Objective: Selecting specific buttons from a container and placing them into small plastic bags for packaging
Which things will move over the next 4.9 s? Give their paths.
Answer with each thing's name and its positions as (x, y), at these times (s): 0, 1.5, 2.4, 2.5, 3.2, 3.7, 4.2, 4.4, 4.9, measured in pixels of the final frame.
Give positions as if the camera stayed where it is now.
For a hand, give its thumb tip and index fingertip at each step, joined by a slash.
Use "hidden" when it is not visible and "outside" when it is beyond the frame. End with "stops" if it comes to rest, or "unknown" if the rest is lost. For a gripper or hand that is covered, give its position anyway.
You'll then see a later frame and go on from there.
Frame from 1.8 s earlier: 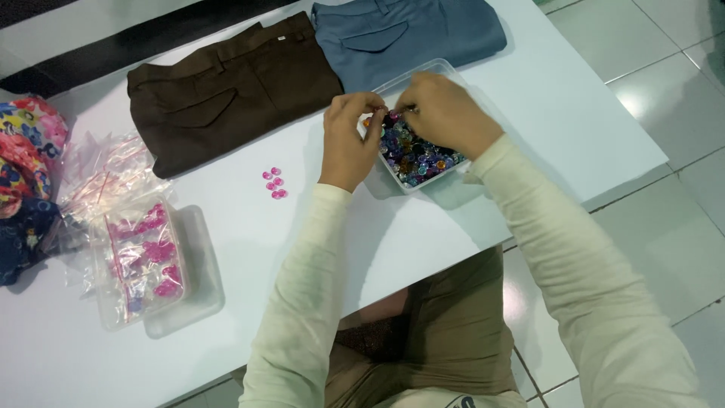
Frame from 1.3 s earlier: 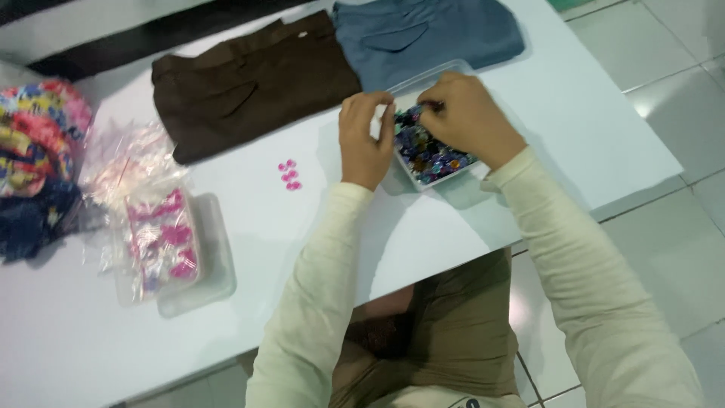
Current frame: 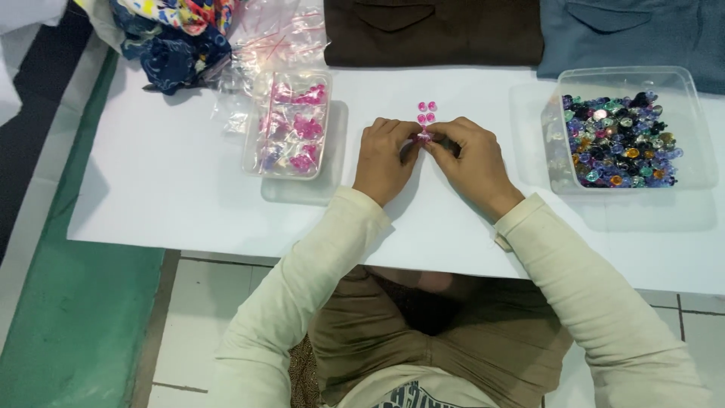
small clear zip bag: hidden hidden (241, 128) (232, 115) (453, 48) (434, 57) (432, 57) (426, 55) (419, 62)
left hand: (416, 145)/(420, 133) (396, 266)/(373, 233) (240, 125)/(234, 131) (229, 115)/(225, 118) (433, 64)/(428, 62) (445, 59)/(442, 60) (432, 65)/(437, 61) (427, 67)/(429, 65) (435, 88)/(439, 74)
right hand: (430, 143)/(426, 130) (459, 112)/(456, 104) (467, 87)/(456, 86) (468, 88)/(457, 87) (459, 66)/(467, 48) (454, 59)/(451, 57) (447, 67)/(445, 66) (444, 72)/(440, 69) (434, 73)/(436, 61)

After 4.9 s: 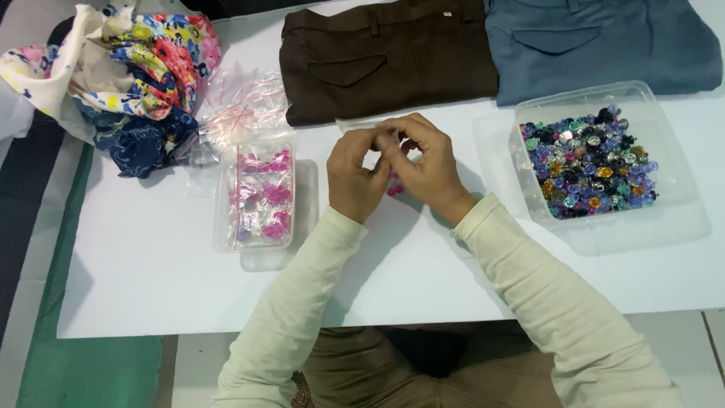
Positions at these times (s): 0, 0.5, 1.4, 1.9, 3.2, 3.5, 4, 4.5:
small clear zip bag: (365, 128) (373, 133) (370, 148) (388, 148) (372, 138) (392, 146) (365, 128) (366, 132)
pair of pink buttons: (394, 190) (394, 190) (394, 190) (394, 190) (394, 153) (411, 134) hidden hidden
left hand: (387, 147)/(387, 136) (371, 143)/(362, 154) (373, 146)/(372, 158) (403, 154)/(396, 127) (388, 141)/(374, 112) (412, 157)/(400, 124) (377, 126)/(361, 103) (382, 129)/(365, 105)
right hand: (379, 138)/(380, 126) (395, 137)/(393, 137) (393, 176)/(377, 174) (415, 168)/(385, 136) (398, 162)/(390, 159) (415, 136)/(405, 123) (416, 141)/(411, 133) (401, 179)/(393, 176)

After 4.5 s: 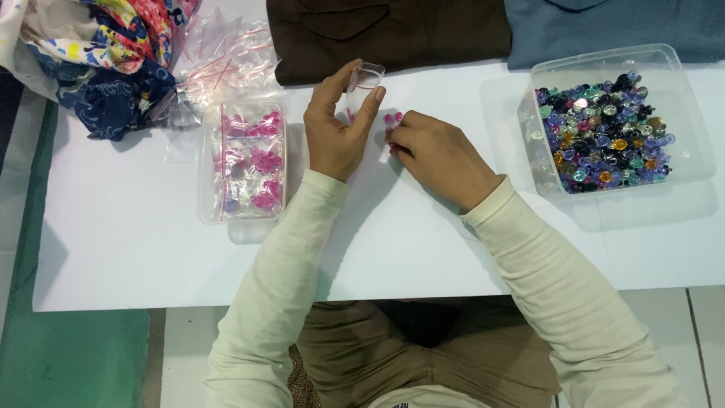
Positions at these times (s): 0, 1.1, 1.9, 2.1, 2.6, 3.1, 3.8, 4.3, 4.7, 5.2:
small clear zip bag: (361, 93) (374, 94) (373, 102) (392, 108) (355, 84) (369, 100) (394, 115) (401, 116) (421, 137) (413, 128)
pair of pink buttons: (390, 133) (390, 133) (409, 105) (413, 93) hidden hidden hidden hidden hidden hidden
pair of pink buttons: (393, 118) (393, 118) (393, 118) (393, 118) (393, 118) (400, 112) (404, 97) hidden hidden hidden
left hand: (379, 90)/(360, 62) (392, 97)/(375, 68) (395, 104)/(376, 73) (410, 117)/(397, 84) (370, 83)/(352, 57) (390, 100)/(374, 70) (419, 121)/(407, 87) (412, 115)/(408, 67) (409, 124)/(410, 120) (385, 122)/(377, 129)
right hand: (398, 148)/(389, 144) (423, 87)/(415, 73) (414, 108)/(404, 101) (416, 95)/(411, 89) (412, 103)/(406, 84) (407, 117)/(396, 115) (416, 91)/(404, 69) (416, 120)/(414, 118) (411, 129)/(422, 128) (433, 110)/(428, 102)

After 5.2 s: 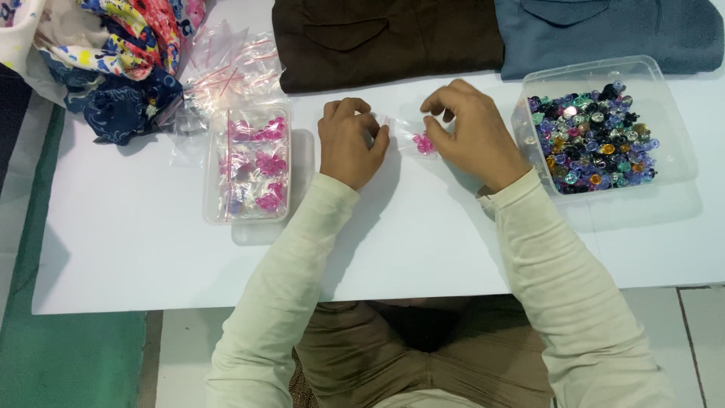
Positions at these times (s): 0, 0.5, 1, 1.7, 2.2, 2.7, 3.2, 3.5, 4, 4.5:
small clear zip bag: (409, 136) (401, 137) (392, 130) (392, 132) (412, 157) (405, 178) (410, 180) (410, 183) (414, 183) (403, 177)
left hand: (383, 130)/(375, 137) (380, 134)/(375, 142) (379, 136)/(374, 141) (376, 132)/(375, 133) (392, 148)/(397, 138) (395, 153)/(397, 149) (392, 156)/(396, 154) (394, 157)/(396, 157) (402, 162)/(403, 159) (400, 151)/(408, 135)
right hand: (428, 119)/(424, 111) (419, 150)/(416, 141) (411, 138)/(408, 137) (407, 140)/(403, 131) (408, 147)/(401, 132) (411, 153)/(415, 157) (408, 157)/(415, 160) (411, 163)/(417, 165) (413, 159)/(420, 163) (410, 154)/(413, 153)

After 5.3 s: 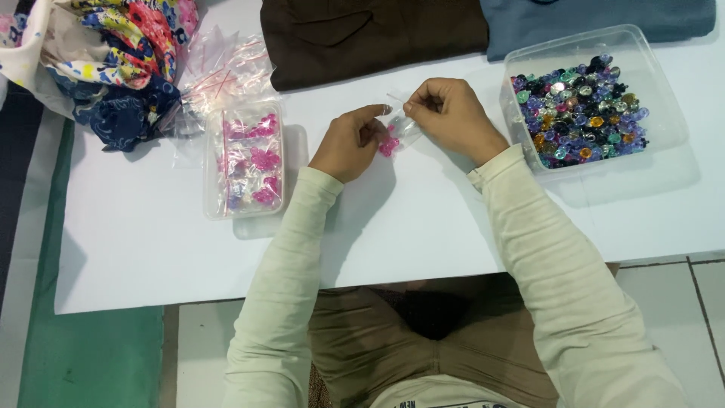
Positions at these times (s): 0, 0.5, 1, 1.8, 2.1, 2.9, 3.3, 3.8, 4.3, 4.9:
small clear zip bag: (395, 126) (394, 134) (405, 114) (246, 180) (251, 188) (251, 196) stops
left hand: (372, 140)/(389, 112) (383, 124)/(380, 73) (403, 133)/(394, 87) (224, 190)/(207, 173) (243, 198)/(225, 172) (368, 259)/(349, 218) (402, 247)/(386, 204) (613, 149)/(655, 140) (538, 130)/(549, 121) (536, 128)/(545, 114)
right hand: (405, 107)/(410, 112) (400, 115)/(401, 115) (407, 94)/(410, 95) (256, 198)/(253, 167) (243, 218)/(226, 184) (399, 238)/(406, 186) (424, 245)/(431, 197) (510, 277)/(540, 291) (711, 189)/(705, 148) (584, 135)/(562, 99)

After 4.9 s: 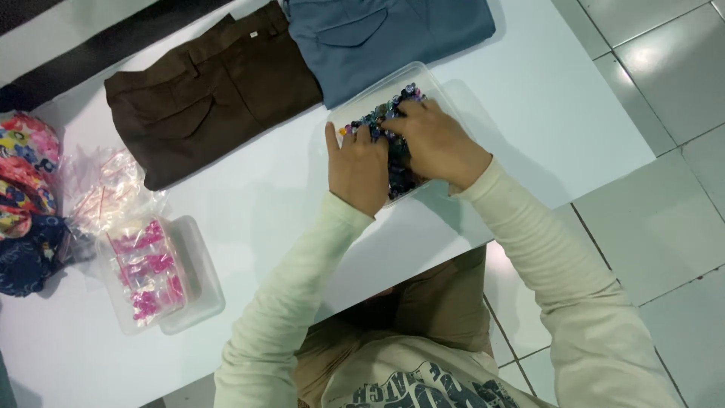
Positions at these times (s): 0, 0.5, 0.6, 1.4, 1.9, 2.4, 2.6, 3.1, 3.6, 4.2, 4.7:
left hand: (376, 160)/(380, 147) (380, 162)/(378, 125) (375, 155)/(376, 131) (388, 172)/(389, 159) (386, 137)/(389, 124) (395, 125)/(401, 115) (397, 127)/(402, 115) (366, 116)/(373, 100) (357, 141)/(363, 130) (354, 141)/(363, 132) (374, 135)/(381, 118)
right hand: (414, 156)/(389, 129) (410, 152)/(394, 120) (410, 168)/(390, 132) (417, 141)/(414, 132) (417, 117)/(402, 119) (420, 120)/(403, 94) (417, 124)/(401, 93) (428, 105)/(423, 87) (393, 141)/(390, 143) (394, 158)/(393, 157) (389, 127)/(386, 114)

